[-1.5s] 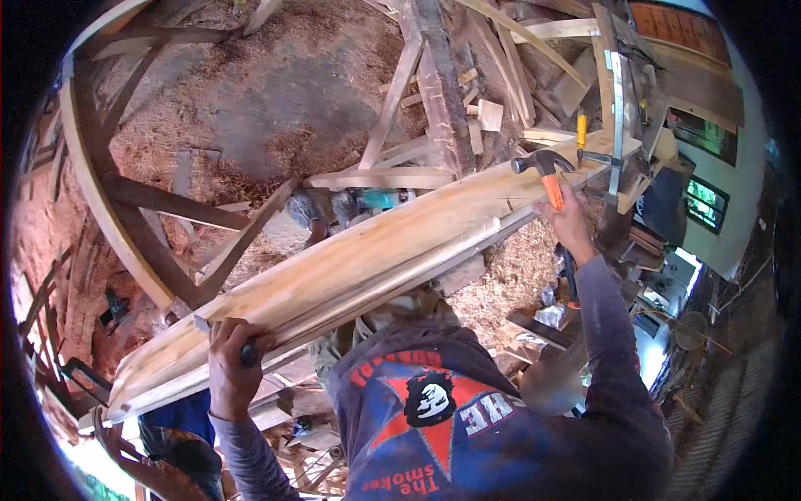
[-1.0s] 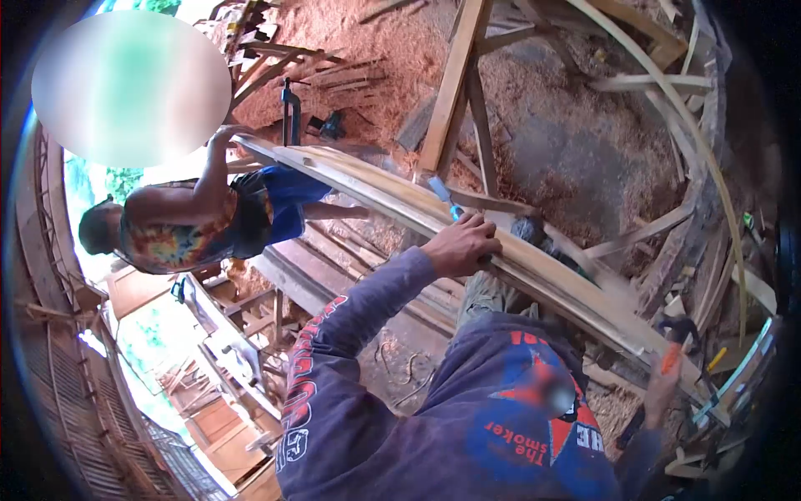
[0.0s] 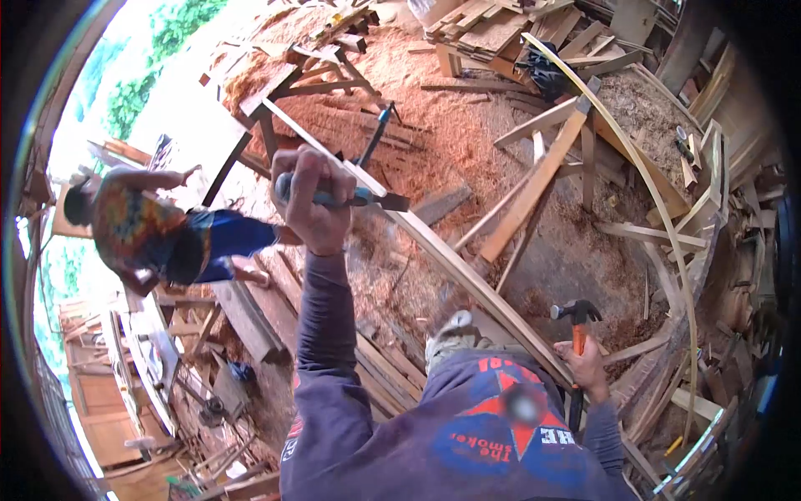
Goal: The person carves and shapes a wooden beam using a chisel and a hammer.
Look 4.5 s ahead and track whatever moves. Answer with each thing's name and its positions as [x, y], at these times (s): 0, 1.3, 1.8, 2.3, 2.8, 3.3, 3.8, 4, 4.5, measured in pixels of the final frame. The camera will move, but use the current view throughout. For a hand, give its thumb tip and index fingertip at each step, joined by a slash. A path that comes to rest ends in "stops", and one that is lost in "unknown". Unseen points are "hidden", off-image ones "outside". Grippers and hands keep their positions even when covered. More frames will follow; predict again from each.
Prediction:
claw hammer with orange and black handle: [578, 337] [517, 288] [518, 289] [516, 289] [524, 255] [375, 148] [356, 138] [343, 127] [463, 178]
chisel with blue and black handle: [348, 195] [365, 139] [369, 148] [372, 154] [376, 158] [363, 158] stops
long clamped wooden beam: [457, 269] [433, 242] [436, 249] [439, 250] [427, 238] stops
left hand: [311, 160]/[319, 172] [367, 145]/[361, 150] [370, 156]/[367, 159] [379, 164]/[365, 164] [378, 170]/[376, 168] [370, 174]/[375, 165] [376, 172]/[373, 169] [377, 179]/[392, 159] [376, 172]/[370, 171]
right hand: [560, 345]/[565, 343] [497, 300]/[512, 294] [500, 300]/[514, 296] [499, 298]/[513, 294] [505, 264]/[521, 258] [386, 163]/[370, 122] [363, 155]/[339, 120] [353, 141]/[336, 109] [449, 187]/[470, 151]

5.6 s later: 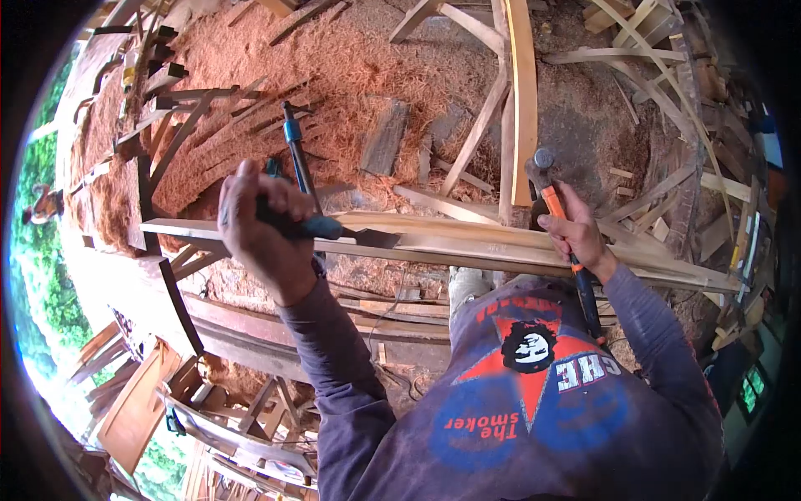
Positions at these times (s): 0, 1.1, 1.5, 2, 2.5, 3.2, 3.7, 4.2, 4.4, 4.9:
claw hammer with orange and black handle: [553, 204] [540, 226] [535, 197] [525, 176] [512, 182] [555, 305] [548, 307] [458, 341] [518, 346] [612, 328]
chisel with blue and black handle: [319, 227] [425, 300] [427, 285] [479, 351] [433, 336] [437, 335] [425, 333] [394, 310] [395, 302] [396, 298]
left hand: [235, 170]/[257, 194] [504, 315]/[491, 301] [503, 311]/[497, 293] [484, 339]/[463, 326] [434, 314]/[409, 319] [438, 321]/[412, 313] [422, 308]/[399, 319] [410, 307]/[385, 306] [410, 297]/[388, 301] [411, 293]/[394, 297]
right hand: [545, 218]/[542, 189] [535, 241]/[526, 209] [542, 227]/[531, 197] [545, 223]/[531, 202] [535, 219]/[516, 218] [523, 212]/[499, 228] [518, 218]/[504, 219] [499, 342]/[435, 345] [537, 346]/[505, 342] [550, 329]/[488, 303]

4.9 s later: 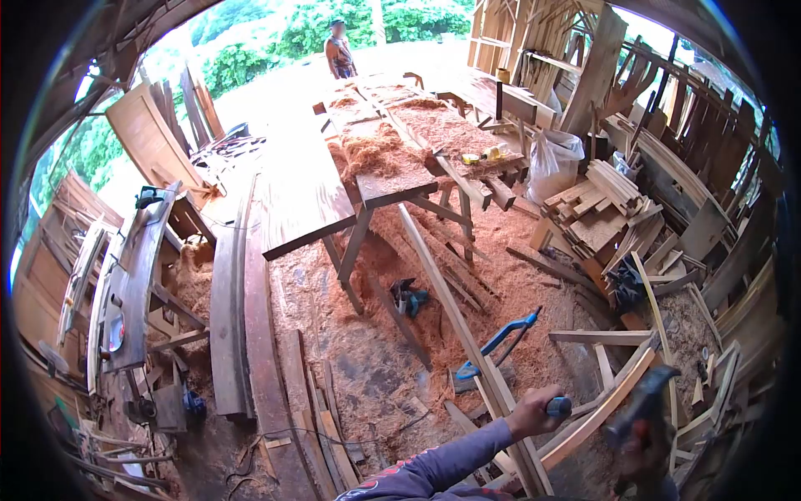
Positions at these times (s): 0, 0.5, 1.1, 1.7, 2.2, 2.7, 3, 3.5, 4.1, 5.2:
claw hammer with orange and black handle: [642, 426] [606, 432] [568, 482] [567, 484] [566, 483] [565, 482] [566, 483] [566, 482] [567, 483] [585, 487]
chisel with blue and black handle: [557, 407] [556, 408] [560, 436] [565, 436] [563, 432] [557, 419] [558, 423] [560, 424] [559, 429] [576, 486]
left hand: [565, 410]/[560, 405] [567, 410]/[558, 405] [567, 436]/[566, 430] [575, 436]/[570, 429] [570, 433]/[567, 425] [569, 414]/[564, 412] [568, 420]/[564, 416] [568, 422]/[566, 417] [565, 430]/[565, 421] [579, 486]/[586, 474]
right hand: [615, 436]/[620, 403] [592, 442]/[623, 404] [556, 486]/[563, 483] [560, 482]/[562, 482] [557, 483]/[560, 484] [548, 492]/[558, 482] [554, 489]/[562, 484] [552, 488]/[560, 483] [554, 489]/[565, 483] [574, 488]/[579, 490]

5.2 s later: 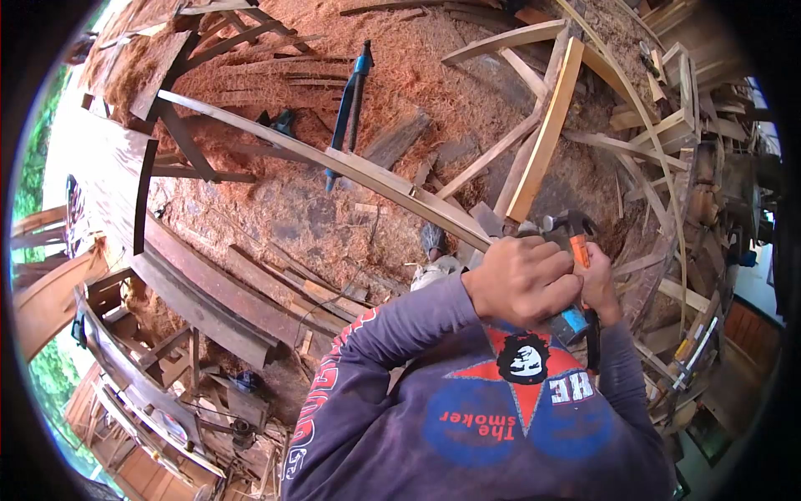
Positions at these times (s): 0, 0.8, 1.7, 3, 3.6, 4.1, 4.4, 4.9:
claw hammer with orange and black handle: [579, 250] [581, 236] [517, 210] [633, 351] [554, 295] [554, 288] [547, 288] [565, 300]
chisel with blue and black handle: [557, 304] [498, 233] [446, 168] [510, 226] [495, 240] [490, 235] stops
left hand: [561, 299]/[565, 280] [511, 217]/[496, 216] [473, 172]/[447, 169] [538, 236]/[541, 233] [522, 254]/[535, 240] [516, 252]/[529, 239] [514, 253]/[527, 238] [517, 255]/[520, 241]
right hand: [565, 257]/[574, 255] [562, 250]/[569, 237] [534, 225]/[538, 185] [641, 350]/[620, 346] [561, 301]/[545, 292] [563, 296]/[544, 293] [555, 297]/[535, 288] [574, 301]/[555, 296]

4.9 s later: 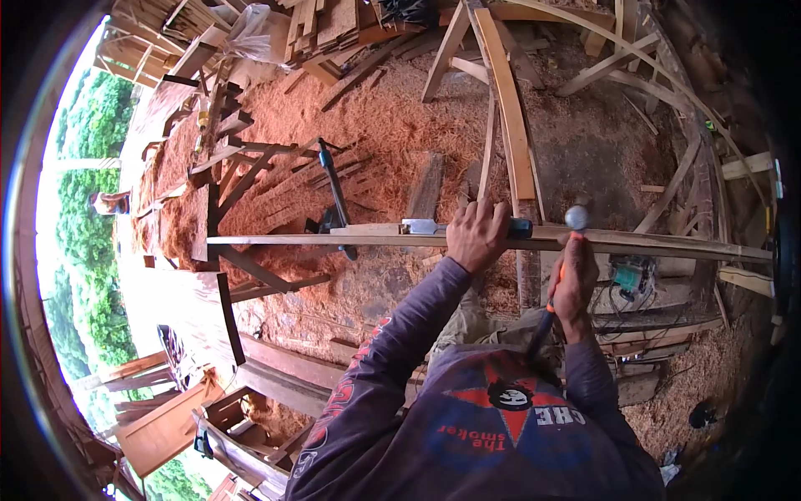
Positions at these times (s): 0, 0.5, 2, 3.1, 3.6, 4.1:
claw hammer with orange and black handle: [572, 244] [585, 225] [592, 212] [582, 138] [614, 156] [609, 177]
chisel with blue and black handle: [466, 228] [462, 228] [349, 232] [386, 193] [387, 191] [417, 186]
long clamped wooden beam: [507, 239] [512, 235] [498, 236] [576, 229] [569, 226] [554, 212]
left hand: [512, 230]/[501, 215] [505, 232]/[511, 209] [374, 244]/[368, 216] [379, 219]/[381, 209] [381, 214]/[383, 207] [426, 205]/[434, 188]
right hand: [579, 239]/[562, 247] [574, 222]/[585, 224] [582, 236]/[595, 220] [563, 176]/[572, 169] [596, 188]/[598, 190] [596, 203]/[601, 194]

